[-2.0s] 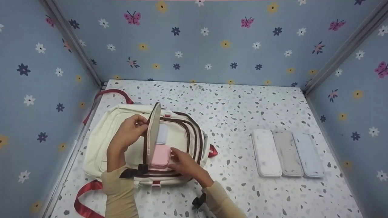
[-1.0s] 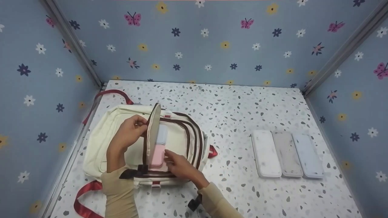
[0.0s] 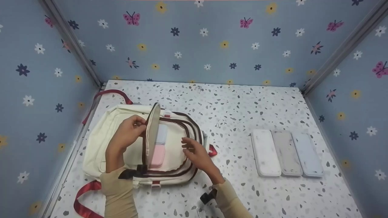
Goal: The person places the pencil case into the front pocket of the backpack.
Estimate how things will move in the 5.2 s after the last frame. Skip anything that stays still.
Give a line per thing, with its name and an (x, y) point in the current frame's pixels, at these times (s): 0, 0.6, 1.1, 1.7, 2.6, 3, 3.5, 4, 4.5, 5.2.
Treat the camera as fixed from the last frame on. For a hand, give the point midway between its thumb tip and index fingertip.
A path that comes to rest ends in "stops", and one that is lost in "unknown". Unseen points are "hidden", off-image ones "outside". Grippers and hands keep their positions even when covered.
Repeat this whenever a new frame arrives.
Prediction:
right hand: (179, 141) (196, 134) (205, 134) (221, 133) (247, 138) (252, 144) (259, 150) (263, 153) (268, 159) (263, 163)

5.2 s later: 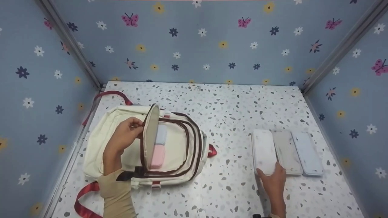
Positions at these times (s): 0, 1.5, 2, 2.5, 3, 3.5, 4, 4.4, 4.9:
white pencil case: (264, 151) (265, 148) (263, 144) (259, 140) (248, 136) (234, 134) (223, 135) (214, 137) (196, 140)
right hand: (263, 163) (266, 161) (265, 157) (262, 153) (253, 149) (241, 147) (232, 146) (225, 146) (209, 146)

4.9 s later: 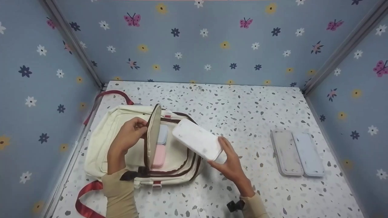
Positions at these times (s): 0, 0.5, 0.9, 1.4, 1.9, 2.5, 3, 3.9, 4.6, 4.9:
white pencil case: (198, 140) (187, 140) (180, 141) (181, 139) (180, 137) (178, 136) (176, 135) (172, 134) (169, 133) (168, 133)
right hand: (210, 146) (200, 145) (193, 143) (193, 141) (193, 138) (191, 135) (187, 134) (178, 131) (173, 129) (171, 129)

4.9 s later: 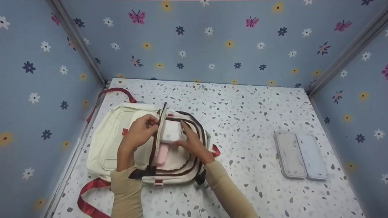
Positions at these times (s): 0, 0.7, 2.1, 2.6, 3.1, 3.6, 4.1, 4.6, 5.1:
right hand: (174, 128) (170, 127) (175, 132) (174, 131) (172, 130) (172, 130) (175, 130) (182, 130) (194, 130)

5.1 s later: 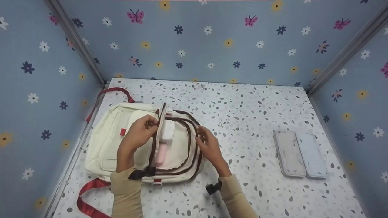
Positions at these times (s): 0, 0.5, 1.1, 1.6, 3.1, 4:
right hand: (193, 129) (203, 130) (222, 130) (239, 131) (287, 150) (292, 158)

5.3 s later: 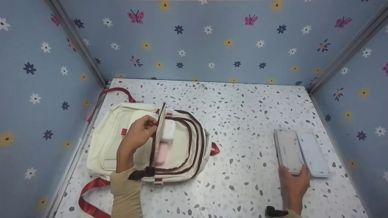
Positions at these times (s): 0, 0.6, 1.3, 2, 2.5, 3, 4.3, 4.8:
grey pencil case: (290, 152) (291, 149) (285, 142) (275, 137) (268, 133) (259, 131) hidden (211, 141)
right hand: (290, 161) (292, 159) (287, 154) unknown

